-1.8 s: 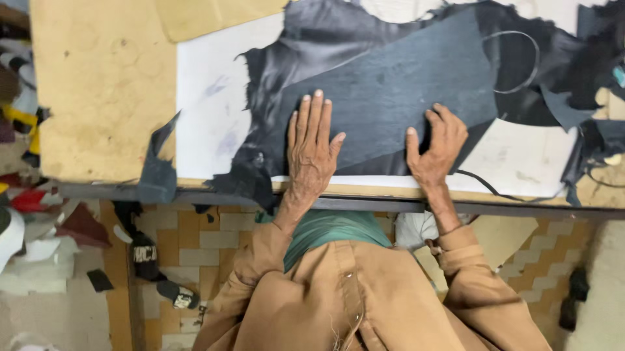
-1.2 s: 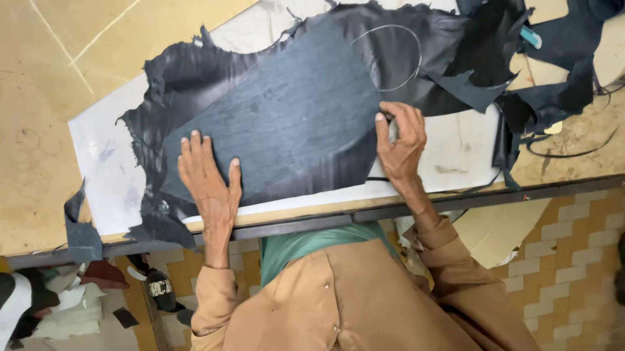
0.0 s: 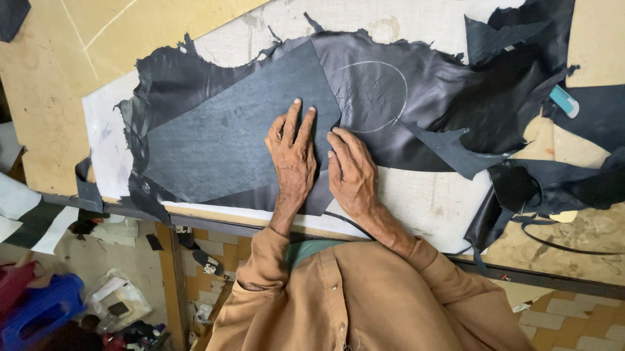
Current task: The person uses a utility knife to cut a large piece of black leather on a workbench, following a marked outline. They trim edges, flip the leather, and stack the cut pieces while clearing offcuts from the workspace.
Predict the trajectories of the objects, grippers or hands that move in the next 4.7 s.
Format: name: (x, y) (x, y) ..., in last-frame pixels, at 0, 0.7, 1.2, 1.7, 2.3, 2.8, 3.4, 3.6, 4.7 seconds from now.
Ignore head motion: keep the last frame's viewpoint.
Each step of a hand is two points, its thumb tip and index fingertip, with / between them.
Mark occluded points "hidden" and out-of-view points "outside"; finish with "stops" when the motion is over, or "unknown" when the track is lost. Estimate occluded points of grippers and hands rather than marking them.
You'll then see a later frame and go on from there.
teal utility knife: (563, 101) (563, 101) (563, 101) (563, 101) (563, 101) (563, 101) (556, 92) (558, 103) (320, 57)
left hand: (308, 135)/(312, 110) (307, 133)/(307, 101) (310, 132)/(311, 102) (310, 134)/(314, 103) (310, 130)/(314, 98) (302, 137)/(302, 96) (315, 127)/(312, 102) (335, 133)/(315, 100) (333, 128)/(311, 66)
right hand: (333, 152)/(332, 133) (330, 159)/(319, 141) (332, 157)/(324, 141) (340, 159)/(331, 142) (343, 155)/(339, 140) (346, 162)/(346, 144) (545, 96)/(559, 92) (551, 99)/(571, 100) (319, 62)/(317, 42)

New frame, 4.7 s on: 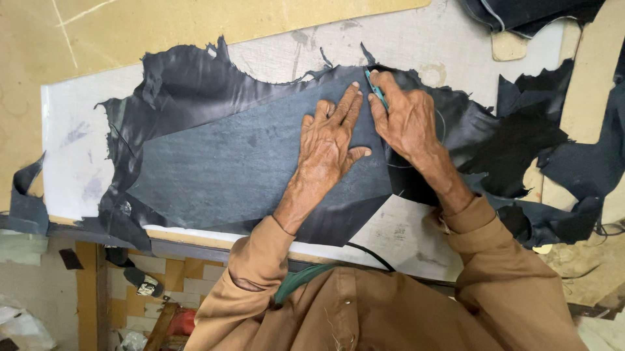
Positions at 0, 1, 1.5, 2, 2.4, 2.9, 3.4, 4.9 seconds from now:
teal utility knife: (377, 91) (443, 210) (507, 109) (356, 113) (209, 117) (185, 117) (189, 115) (382, 66)
black leather offcut with a circle mark: hidden (458, 139) (452, 124) (471, 111) (494, 95) stops
left hand: (367, 159)/(357, 95) (366, 164)/(352, 103) (362, 149)/(350, 121) (281, 166)/(265, 147) (199, 170)/(179, 156) (201, 169)/(183, 149) (209, 169)/(193, 150) (229, 143)/(189, 119)
right hand: (370, 93)/(373, 74) (445, 224)/(441, 212) (491, 122)/(510, 115) unknown

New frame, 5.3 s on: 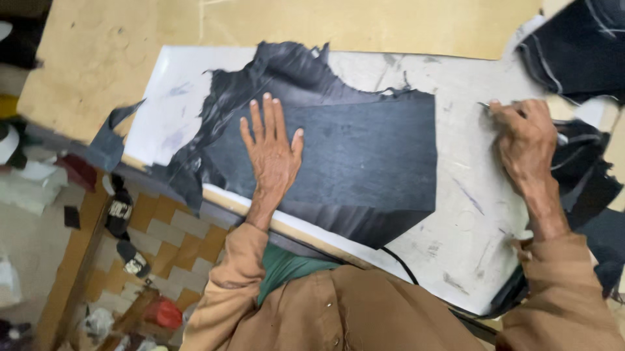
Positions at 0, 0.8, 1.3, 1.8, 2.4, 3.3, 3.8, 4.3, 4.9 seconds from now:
teal utility knife: (527, 123) (259, 117) (241, 118) (241, 123) (250, 103) (267, 69) (110, 59) (242, 169) (224, 166)
long ragged black leather offcut: hidden hidden hidden hidden hidden (284, 85) (175, 84) (187, 75) (187, 75)
left hand: (300, 131)/(274, 101) (212, 175)/(211, 158) (228, 173)/(218, 159) (225, 173)/(217, 158) (228, 174)/(220, 158) (224, 172)/(215, 156) (225, 172)/(217, 158) (197, 163)/(205, 145) (210, 163)/(214, 145)
right hand: (502, 115)/(496, 113) (268, 126)/(228, 121) (246, 133)/(211, 130) (235, 146)/(205, 140) (242, 134)/(220, 128) (264, 83)/(261, 60) (137, 71)/(103, 48) (239, 176)/(244, 159) (225, 171)/(220, 158)

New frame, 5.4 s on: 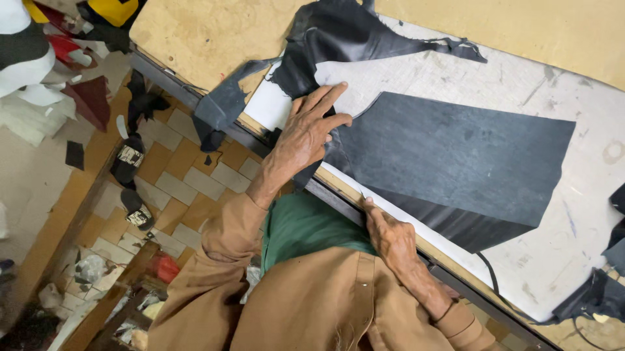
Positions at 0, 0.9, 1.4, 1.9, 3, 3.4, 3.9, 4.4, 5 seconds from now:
grey-blue leather template panel: (454, 156) (454, 156) (454, 156) (454, 156) (454, 156) (454, 156) (454, 156) (454, 152) (476, 161)
large glossy black leather piece: (469, 227) (469, 227) (469, 227) (469, 227) (469, 227) (469, 227) (469, 227) (469, 227) (528, 190)
teal utility knife: (369, 205) (431, 201) (383, 190) (412, 200) (474, 215) (488, 218) (607, 244) (612, 243) (612, 243)
left hand: (325, 138)/(345, 123) (356, 169)/(372, 155) (356, 175)/(372, 157) (351, 176)/(379, 165) (436, 219)/(439, 178) (457, 232)/(462, 191) (455, 231)/(462, 189) (399, 154)/(401, 131) (396, 110)/(392, 84)
right hand: (370, 213)/(369, 198) (431, 208)/(419, 187) (383, 204)/(367, 179) (404, 216)/(394, 186) (474, 225)/(459, 204) (489, 229)/(477, 207) (594, 241)/(602, 234) (524, 168)/(568, 155) (560, 198)/(580, 183)

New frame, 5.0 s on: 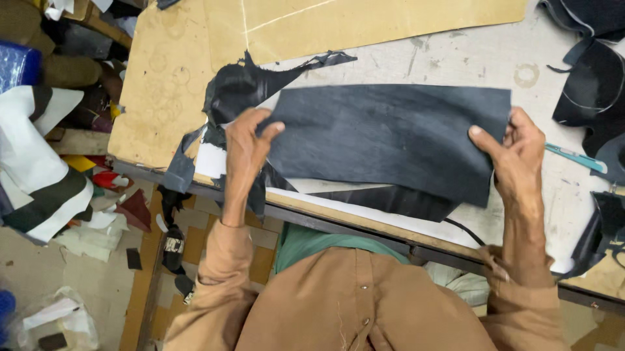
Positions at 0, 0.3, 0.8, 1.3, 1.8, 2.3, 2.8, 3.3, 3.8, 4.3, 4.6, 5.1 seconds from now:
grey-blue leather template panel: (386, 137) (378, 163) (373, 181) (364, 186) (365, 194) (204, 100) (194, 48) stops
large glossy black leather piece: (386, 141) (379, 161) (382, 102) (382, 102) (382, 102) (382, 154) (382, 149) (367, 159) (372, 147) (373, 142) (369, 141) (367, 142)
left hand: (287, 124)/(273, 108) (345, 45)/(346, 37) (370, 155)/(368, 143) (371, 210)/(365, 202) (353, 175)/(350, 171) (91, 17)/(97, 29) (351, 171)/(322, 135) (290, 155)/(280, 137) (392, 156)/(390, 119) (389, 158)/(387, 121) (393, 162)/(387, 123) (392, 162)/(386, 123)
right hand: (471, 136)/(483, 116) (422, 245)/(433, 232) (444, 254)/(447, 249) (410, 227)/(414, 221) (414, 222)/(418, 216) (390, 92)/(399, 80) (399, 99)/(406, 96) (437, 143)/(431, 134) (436, 134)/(430, 144) (440, 139)/(438, 158) (441, 133)/(436, 151) (448, 133)/(445, 159)

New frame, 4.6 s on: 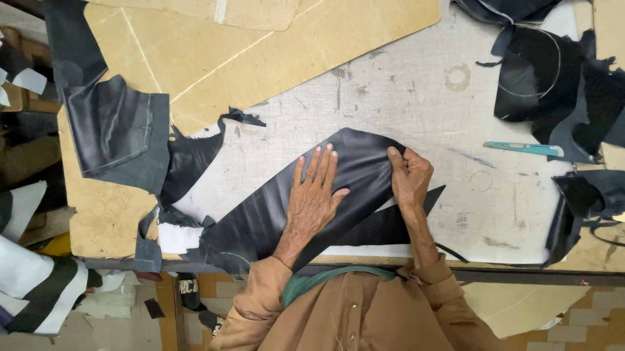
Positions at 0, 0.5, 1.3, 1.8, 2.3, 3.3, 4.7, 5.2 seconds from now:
large glossy black leather piece: (305, 203) (304, 202) (305, 202) (303, 203) (302, 205) (308, 167) stops
large tan cardboard pattern sheet: (246, 52) (246, 52) (246, 52) (246, 52) (246, 52) (246, 52) (275, 56) (255, 61)
left hand: (349, 191)/(333, 154) (349, 190)/(333, 153) (351, 193)/(332, 155) (354, 192)/(334, 153) (345, 190)/(329, 156) (272, 147)/(254, 122) (206, 148)/(194, 139) (248, 85)/(262, 69)
right hand: (390, 149)/(391, 166) (398, 146)/(402, 171) (395, 169)/(395, 170) (394, 150)/(398, 157) (396, 144)/(405, 164) (416, 139)/(422, 145) outside outside

